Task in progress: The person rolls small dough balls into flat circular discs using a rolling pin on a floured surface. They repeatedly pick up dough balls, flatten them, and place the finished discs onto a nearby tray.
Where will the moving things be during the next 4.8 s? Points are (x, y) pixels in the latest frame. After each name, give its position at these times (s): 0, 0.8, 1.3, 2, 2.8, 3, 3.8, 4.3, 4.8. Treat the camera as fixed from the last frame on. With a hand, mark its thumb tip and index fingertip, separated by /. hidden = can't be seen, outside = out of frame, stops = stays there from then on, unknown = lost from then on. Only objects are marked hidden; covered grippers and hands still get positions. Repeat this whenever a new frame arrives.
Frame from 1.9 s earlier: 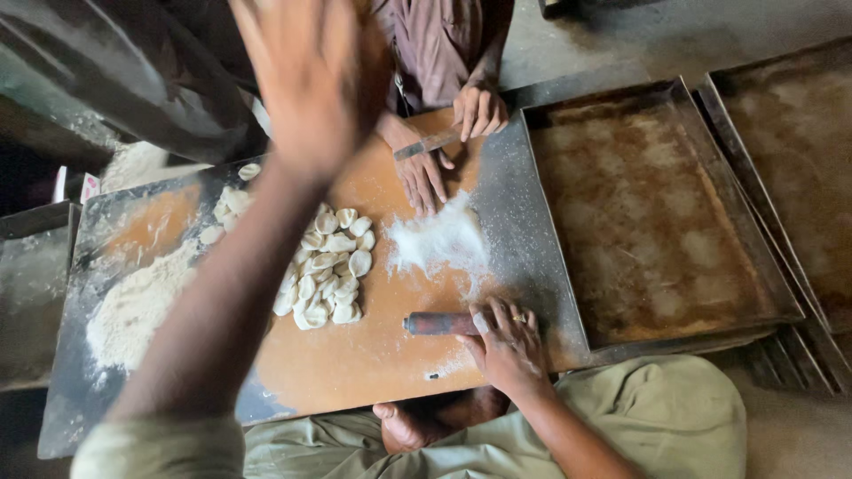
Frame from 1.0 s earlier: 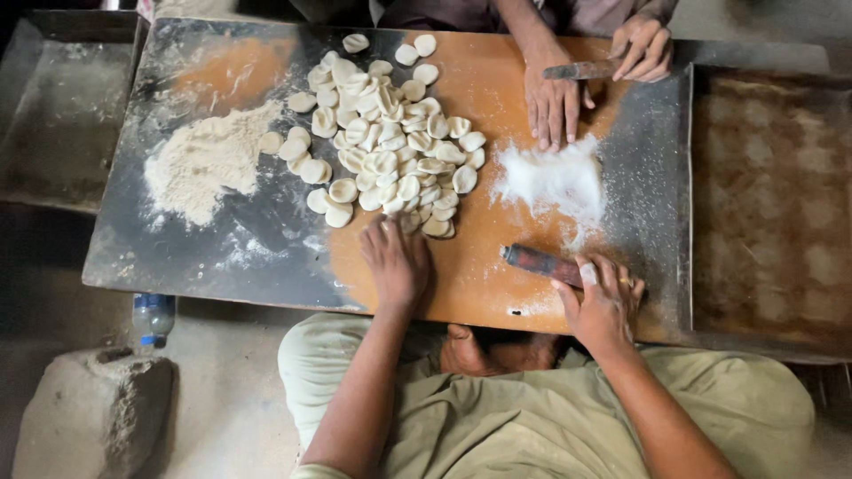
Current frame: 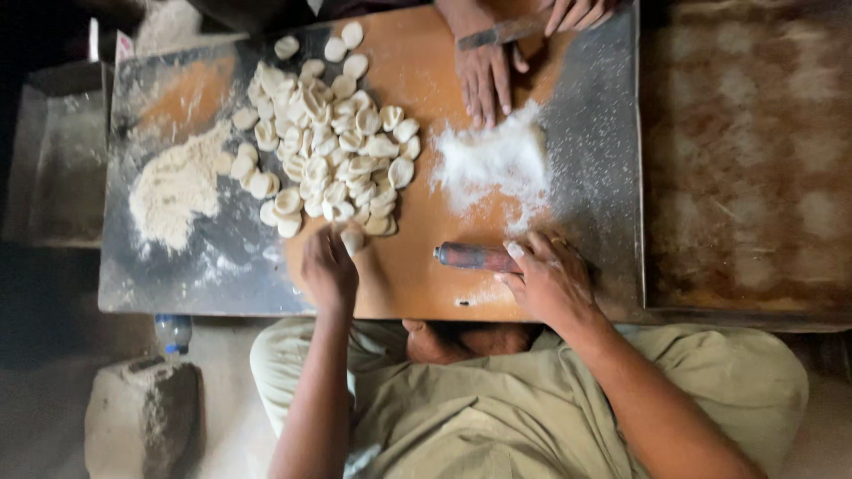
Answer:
dark wooden rolling pin: (493, 259) (490, 291) (490, 296) (495, 255) (488, 242) (493, 258) (492, 292) (518, 196) (492, 302)
pale dough piece: (353, 239) (457, 197) (452, 208) (482, 238) (479, 261) (485, 253) (677, 279) stops
pale dough piece: hidden (352, 241) (352, 241) (352, 241) (352, 241) (352, 241) (352, 241) (366, 256) (466, 179)
left hand: (337, 235)/(334, 229) (457, 201)/(462, 191) (461, 223)/(470, 201) (468, 195)/(463, 181) (474, 176)/(473, 168) (473, 209)/(472, 200) (603, 269)/(609, 240) (381, 275)/(362, 242) (476, 205)/(485, 182)
right hand: (501, 275)/(510, 243) (503, 311)/(502, 272) (504, 310)/(502, 272) (507, 270)/(518, 239) (496, 253)/(514, 235) (496, 274)/(513, 248) (508, 310)/(501, 279) (537, 234)/(545, 201) (525, 311)/(513, 282)

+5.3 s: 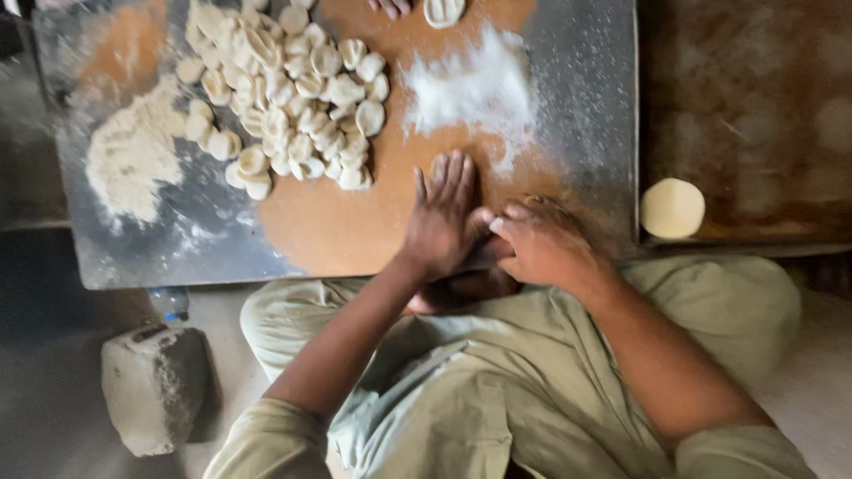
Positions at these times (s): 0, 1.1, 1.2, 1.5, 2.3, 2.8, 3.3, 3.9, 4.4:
dark wooden rolling pin: (477, 257) (472, 216) (478, 196) (472, 220) (493, 248) (512, 117) (476, 233) (484, 235) (483, 241)
pale dough piece: hidden (462, 195) (458, 206) (462, 194) (745, 207) stops
left hand: (486, 215)/(463, 165) (441, 169)/(437, 166) (453, 127)/(444, 125) (436, 179)/(439, 162) (597, 203)/(618, 165) (321, 153)/(305, 129) (331, 148)/(312, 131) (305, 117)/(308, 114) (474, 167)/(479, 126)
right hand: (502, 265)/(492, 228) (495, 238)/(499, 209) (483, 215)/(504, 193) (485, 240)/(498, 209) (503, 253)/(492, 220) (529, 152)/(541, 116) (502, 248)/(495, 215) (514, 250)/(501, 220) (509, 259)/(494, 224)

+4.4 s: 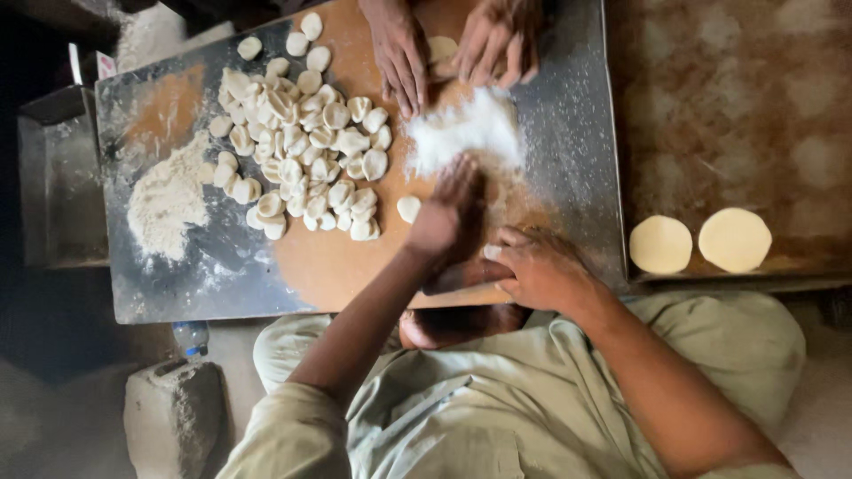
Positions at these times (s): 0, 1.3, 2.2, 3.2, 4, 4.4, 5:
dark wooden rolling pin: (477, 273) (485, 272) (470, 265) (507, 191) (474, 283) (483, 280) (475, 253)
pale dough piece: (462, 169) (475, 234) (460, 232) (798, 233) stops
pale dough piece: (409, 209) (409, 209) (409, 209) (401, 190) (455, 186) (454, 215) (465, 232)
left hand: (467, 204)/(470, 167) (468, 224)/(468, 213) (441, 236)/(445, 217) (426, 207)/(405, 175) (470, 221)/(463, 179) (481, 256)/(468, 214) (458, 206)/(456, 198)
right hand: (501, 291)/(487, 257) (495, 288)/(491, 257) (489, 284)/(487, 245) (532, 223)/(519, 195) (506, 287)/(489, 257) (507, 291)/(494, 262) (486, 266)/(494, 238)

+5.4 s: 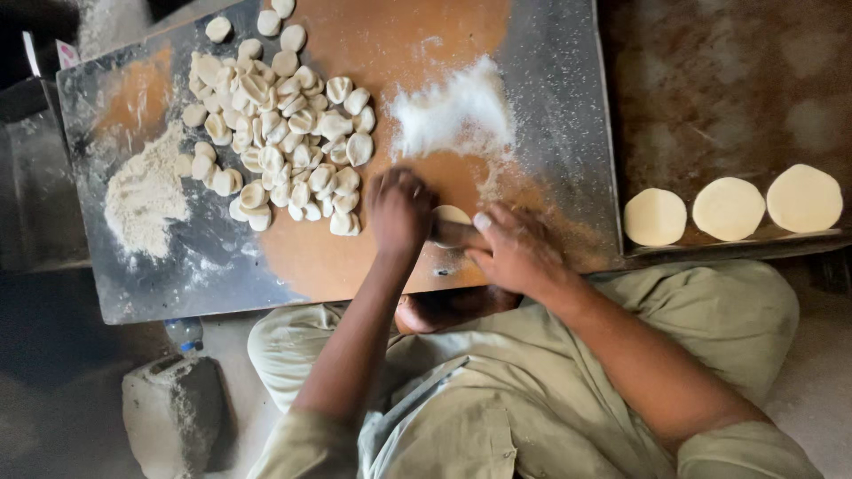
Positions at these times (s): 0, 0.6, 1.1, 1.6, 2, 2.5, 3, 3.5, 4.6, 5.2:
dark wooden rolling pin: (459, 236) (462, 260) (464, 266) (482, 146) (459, 262) (461, 264) (460, 234) (477, 256) (489, 264) (470, 226)
pale dough piece: (450, 222) (457, 224) (645, 156) stops
pale dough piece: hidden (347, 223) (347, 223) (342, 226) (353, 218) (425, 161) (452, 218) (467, 221) (582, 131) (711, 151)
left hand: (428, 186)/(424, 184) (443, 226)/(441, 211) (632, 205)/(636, 178) (350, 236)/(332, 216) (342, 220)/(342, 200) (448, 207)/(442, 167) (436, 192)/(403, 153) (451, 225)/(456, 208) (564, 163)/(567, 160) (422, 193)/(412, 165)
right hand: (470, 253)/(480, 218) (485, 278)/(480, 246) (488, 279)/(482, 253) (509, 181)/(517, 143) (487, 270)/(474, 235) (490, 275)/(481, 249) (470, 250)/(479, 219) (489, 274)/(483, 244) (492, 278)/(482, 246) (497, 234)/(492, 204)

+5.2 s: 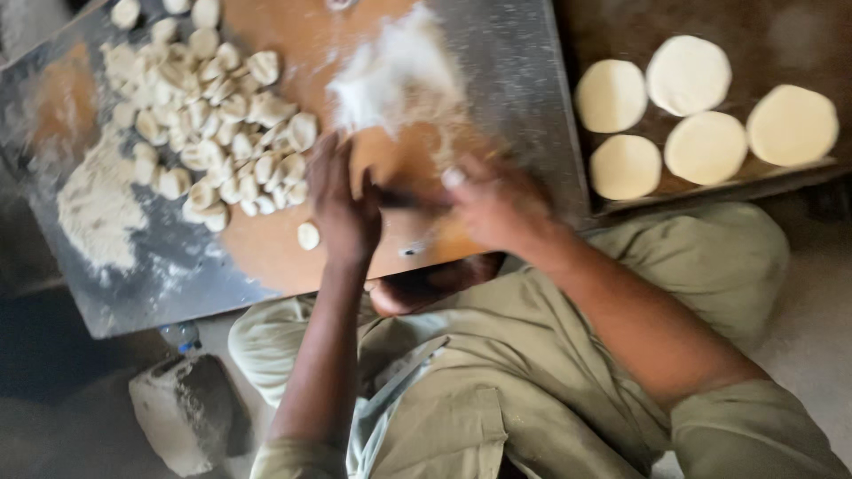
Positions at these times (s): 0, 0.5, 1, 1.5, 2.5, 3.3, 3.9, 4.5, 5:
dark wooden rolling pin: (426, 201) (419, 199) (425, 246) (427, 241) (411, 238) (429, 242) (431, 251) (449, 108) (431, 179)
pale dough piece: (309, 236) (283, 219) (381, 129) (413, 207) (393, 203) (409, 191) (783, 58) stops
pale dough piece: hidden hidden hidden hidden hidden hidden hidden (282, 139) (273, 119)
left hand: (367, 171)/(350, 141) (284, 218)/(278, 202) (419, 173)/(393, 127) (411, 230)/(394, 182) (366, 205)/(357, 206) (403, 167)/(402, 167) (634, 152)/(642, 99) (323, 160)/(284, 132) (297, 138)/(299, 128)
right hand: (457, 205)/(447, 173) (446, 217)/(444, 181) (454, 247)/(439, 219) (451, 253)/(445, 223) (440, 254)/(434, 218) (463, 235)/(448, 213) (459, 245)/(451, 220) (475, 150)/(483, 105) (459, 209)/(461, 177)

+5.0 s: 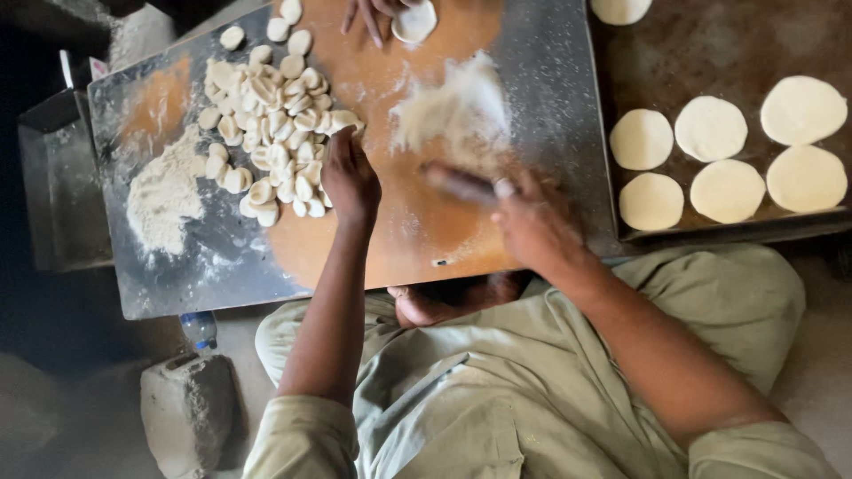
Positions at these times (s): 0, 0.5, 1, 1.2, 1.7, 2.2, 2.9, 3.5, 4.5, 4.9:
dark wooden rolling pin: (475, 189) (473, 259) (457, 245) (457, 202) (461, 245) (481, 252) (490, 144) (461, 259) (458, 199) (468, 249)
pale dough piece: (345, 124) (469, 163) (446, 213) (446, 214) (449, 212) (633, 61) (631, 69) stops
pale dough piece: hidden hidden hidden hidden hidden hidden (329, 198) (432, 142) (447, 217) (460, 215)
left hand: (362, 142)/(364, 135) (477, 200)/(476, 158) (442, 231)/(425, 186) (425, 141)/(387, 107) (429, 214)/(427, 188) (625, 93)/(639, 75) (360, 230)/(350, 206) (438, 164)/(448, 142) (419, 124)/(401, 103) (447, 201)/(447, 195)
right hand: (498, 218)/(503, 190) (493, 255)/(480, 232) (478, 256)/(478, 222) (465, 210)/(479, 181) (481, 259)/(478, 227) (502, 258)/(488, 244) (514, 182)/(519, 143) (499, 259)/(482, 238) (462, 202)/(481, 179) (485, 258)/(484, 231)

